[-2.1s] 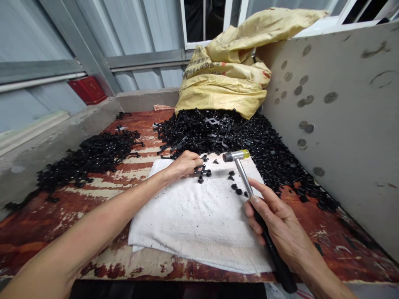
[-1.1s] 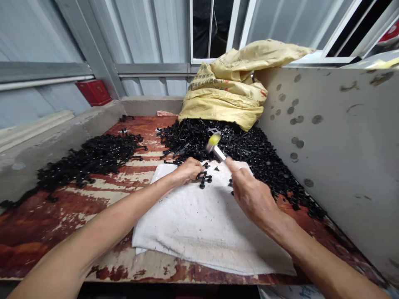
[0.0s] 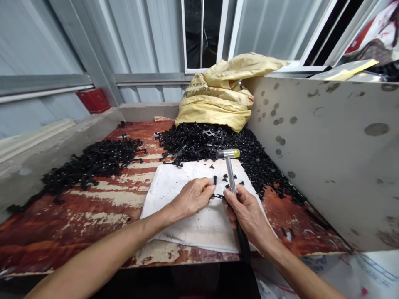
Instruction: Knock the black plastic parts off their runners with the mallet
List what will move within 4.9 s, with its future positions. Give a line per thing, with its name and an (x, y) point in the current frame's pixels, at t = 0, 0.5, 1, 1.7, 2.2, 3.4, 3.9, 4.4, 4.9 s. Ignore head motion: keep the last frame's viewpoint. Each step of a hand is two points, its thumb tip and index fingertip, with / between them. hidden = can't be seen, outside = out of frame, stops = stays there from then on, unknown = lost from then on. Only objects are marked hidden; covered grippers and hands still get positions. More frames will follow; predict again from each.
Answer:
mallet with yellow tip: (236, 208) (267, 227) (269, 226) (270, 229) (279, 219) hidden hidden hidden (265, 228)
black plastic cross-shaped runner: (215, 191) (229, 198) (230, 197) (230, 197) (230, 194) (221, 194) hidden hidden hidden
left hand: (214, 188)/(209, 196) (226, 193)/(223, 198) (227, 192)/(227, 198) (228, 192)/(225, 198) (230, 191)/(223, 197) (217, 188)/(212, 193) (154, 149)/(154, 145) (182, 139)/(186, 140) (178, 171)/(185, 173)
right hand: (225, 189)/(229, 200) (258, 201)/(249, 208) (260, 202)/(249, 208) (261, 203)/(251, 212) (276, 218)/(265, 191) unknown

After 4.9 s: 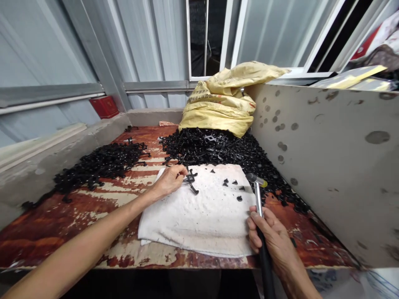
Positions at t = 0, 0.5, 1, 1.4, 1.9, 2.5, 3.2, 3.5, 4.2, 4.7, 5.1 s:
mallet with yellow tip: (262, 235) (263, 239) (265, 238) (264, 240) (263, 233) (263, 236) (268, 242) stops
black plastic cross-shaped runner: (190, 179) (187, 180) (187, 180) (187, 180) (184, 176) (188, 181) (243, 228) (241, 240) (209, 195) stops
left hand: (179, 174)/(185, 176) (224, 193)/(220, 192) (226, 270)/(229, 284) (224, 185)/(223, 190) (206, 179)/(203, 184) (182, 190)/(178, 190) (244, 239)/(235, 241) (245, 225)/(237, 231) (213, 191)/(209, 197) stops
right hand: (250, 209)/(251, 211) (250, 210)/(249, 209) (254, 210)/(250, 209) (252, 211)/(250, 209) (253, 211)/(248, 210) (249, 214)/(251, 211) (256, 222)/(259, 222) (251, 225)/(254, 226) (255, 219)/(258, 225) stops

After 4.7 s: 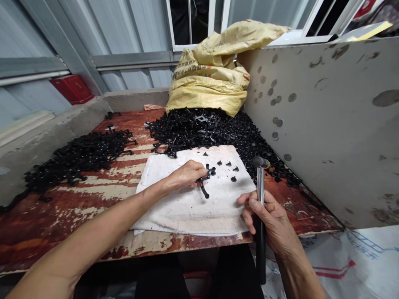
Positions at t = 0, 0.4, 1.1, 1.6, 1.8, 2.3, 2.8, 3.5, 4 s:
mallet with yellow tip: (261, 218) (261, 218) (261, 217) (260, 216) (261, 216) (260, 216) (260, 214) (250, 192) (259, 201)
left hand: (206, 173)/(204, 179) (206, 173)/(204, 179) (206, 172)/(204, 179) (206, 172)/(204, 179) (205, 172)/(204, 179) (206, 172)/(204, 179) (206, 172)/(204, 177) (206, 173)/(201, 179) (215, 178)/(208, 185)
right hand: (249, 197)/(252, 203) (249, 198)/(252, 203) (250, 198)/(253, 205) (250, 198)/(252, 204) (250, 198)/(252, 204) (250, 198)/(252, 205) (249, 197)/(251, 201) (245, 192)/(229, 170) (243, 183)/(238, 178)

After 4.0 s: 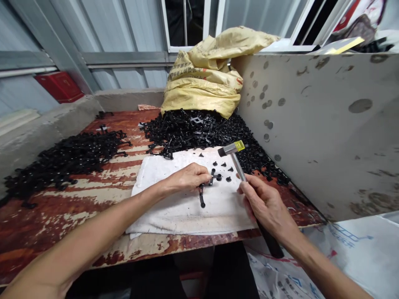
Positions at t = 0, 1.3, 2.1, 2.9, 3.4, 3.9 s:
mallet with yellow tip: (252, 199) (263, 212) (263, 212) (267, 206) (265, 212) hidden
black plastic cross-shaped runner: (204, 183) (222, 177) (221, 177) (221, 176) (213, 171) (210, 167)
left hand: (211, 178)/(204, 186) (224, 173)/(222, 175) (223, 173)/(221, 172) (221, 174)/(219, 174) (216, 166)/(214, 168) (211, 162)/(209, 167)
right hand: (237, 183)/(232, 178) (254, 193)/(245, 192) (254, 193)/(246, 192) (266, 204)/(257, 179) (254, 196)/(246, 181) unknown

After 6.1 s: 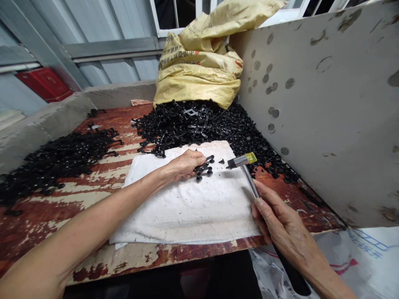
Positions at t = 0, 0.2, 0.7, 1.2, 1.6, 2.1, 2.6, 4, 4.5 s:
mallet with yellow tip: hidden hidden (260, 195) (249, 177) (246, 196) (249, 200) (256, 175) (268, 201) (268, 200)
black plastic cross-shaped runner: (203, 166) (204, 167) (203, 168) (203, 167) (213, 190) (213, 183) (209, 178) (221, 187) (223, 187)
left hand: (206, 161)/(201, 165) (205, 160)/(202, 166) (205, 161)/(202, 166) (206, 161)/(201, 167) (222, 177)/(209, 186) (219, 174)/(214, 186) (214, 175)/(210, 184) (232, 184)/(219, 190) (233, 184)/(219, 191)

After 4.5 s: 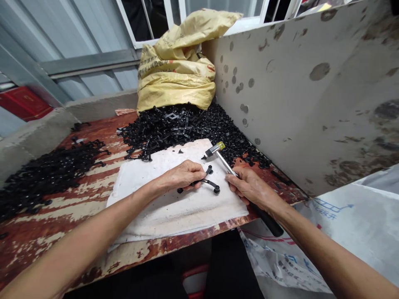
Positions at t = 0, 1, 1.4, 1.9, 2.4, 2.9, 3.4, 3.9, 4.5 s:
mallet with yellow tip: (243, 186) (243, 186) (243, 186) (243, 186) (247, 187) (258, 188) (256, 189) (223, 197) (187, 190)
black plastic cross-shaped runner: (202, 180) (202, 179) (202, 180) (203, 180) (200, 178) (199, 178) (199, 180) (133, 153) hidden
left hand: (210, 176)/(199, 184) (209, 176)/(202, 181) (209, 176)/(201, 182) (209, 176)/(200, 183) (205, 176)/(196, 181) (205, 176)/(196, 182) (205, 177)/(195, 183) (128, 152)/(121, 160) (186, 136)/(193, 134)
right hand: (225, 177)/(230, 182) (224, 177)/(230, 182) (226, 176)/(231, 183) (225, 176)/(231, 183) (235, 182)/(225, 169) (247, 184)/(233, 160) (243, 185)/(230, 164) (214, 196)/(194, 186) (221, 156)/(226, 139)

